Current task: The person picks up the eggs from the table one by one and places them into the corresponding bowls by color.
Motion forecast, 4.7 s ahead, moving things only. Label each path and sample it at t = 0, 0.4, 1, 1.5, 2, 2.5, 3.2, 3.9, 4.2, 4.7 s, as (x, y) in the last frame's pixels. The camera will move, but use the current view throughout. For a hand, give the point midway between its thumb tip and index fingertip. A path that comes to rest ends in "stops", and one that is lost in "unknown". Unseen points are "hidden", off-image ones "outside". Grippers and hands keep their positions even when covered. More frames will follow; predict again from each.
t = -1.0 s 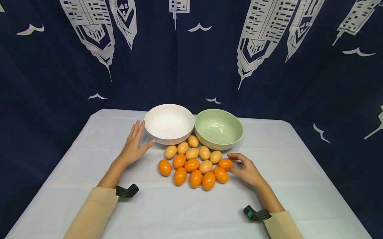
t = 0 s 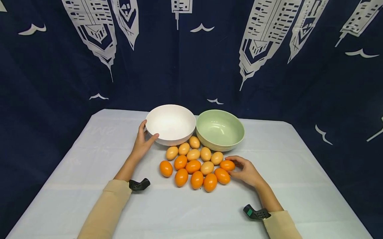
orange egg: (227, 165) (228, 165) (229, 158) (223, 149) (214, 143) (205, 135) (190, 127) (177, 126) (175, 126) (169, 127)
right hand: (230, 166) (231, 165) (232, 158) (226, 150) (217, 143) (209, 135) (194, 127) (181, 126) (178, 126) (173, 127)

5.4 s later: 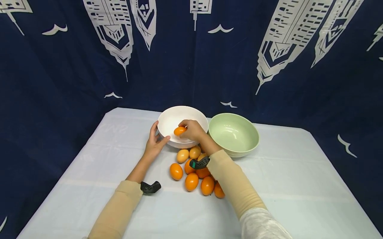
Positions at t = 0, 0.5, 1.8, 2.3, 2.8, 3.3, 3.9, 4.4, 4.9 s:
right hand: (184, 132) (185, 135) (188, 124) (203, 131) (216, 147) (229, 163) (239, 177) (241, 181) (240, 184)

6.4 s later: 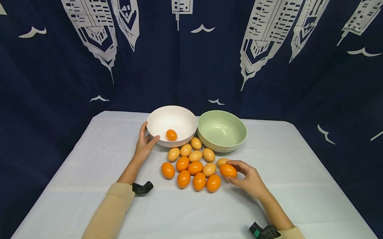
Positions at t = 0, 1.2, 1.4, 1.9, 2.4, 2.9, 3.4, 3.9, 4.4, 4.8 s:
orange egg: (228, 171) (211, 155) (210, 153) (201, 146) (193, 138) (186, 134) (179, 130) (171, 130) (169, 133) (170, 135)
right hand: (230, 170) (214, 155) (211, 152) (204, 145) (195, 138) (189, 134) (181, 129) (173, 130) (171, 133) (172, 135)

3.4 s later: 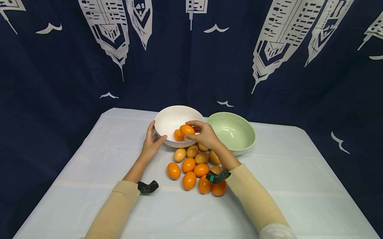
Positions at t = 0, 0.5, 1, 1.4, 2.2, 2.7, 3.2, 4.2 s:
orange egg: (187, 131) (179, 130) (177, 134) (177, 135) (178, 137) (178, 138) (178, 137) (184, 136)
right hand: (189, 130) (182, 130) (179, 133) (180, 135) (182, 138) (182, 139) (183, 137) (184, 133)

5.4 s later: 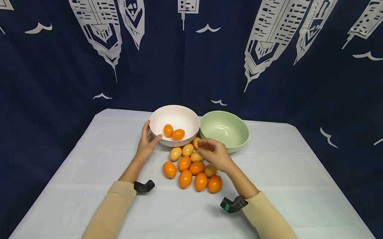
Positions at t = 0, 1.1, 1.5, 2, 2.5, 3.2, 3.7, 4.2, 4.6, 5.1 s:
orange egg: (215, 184) (215, 184) (215, 184) (215, 183) (215, 183) (215, 183) (215, 183) (216, 180) (213, 171) (206, 158)
right hand: (201, 147) (221, 175) (219, 182) (219, 183) (218, 183) (217, 183) (217, 183) (218, 180) (216, 171) (209, 158)

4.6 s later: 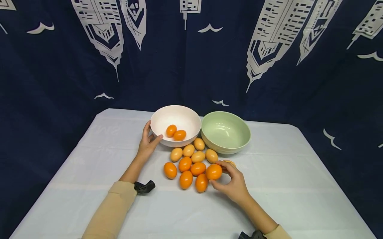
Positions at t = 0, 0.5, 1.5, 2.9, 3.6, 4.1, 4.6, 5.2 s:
orange egg: (214, 172) (207, 159) (193, 138) (174, 126) (173, 128) (172, 132) (171, 136) (169, 134)
right hand: (217, 173) (210, 159) (196, 137) (177, 125) (176, 127) (175, 132) (175, 135) (180, 128)

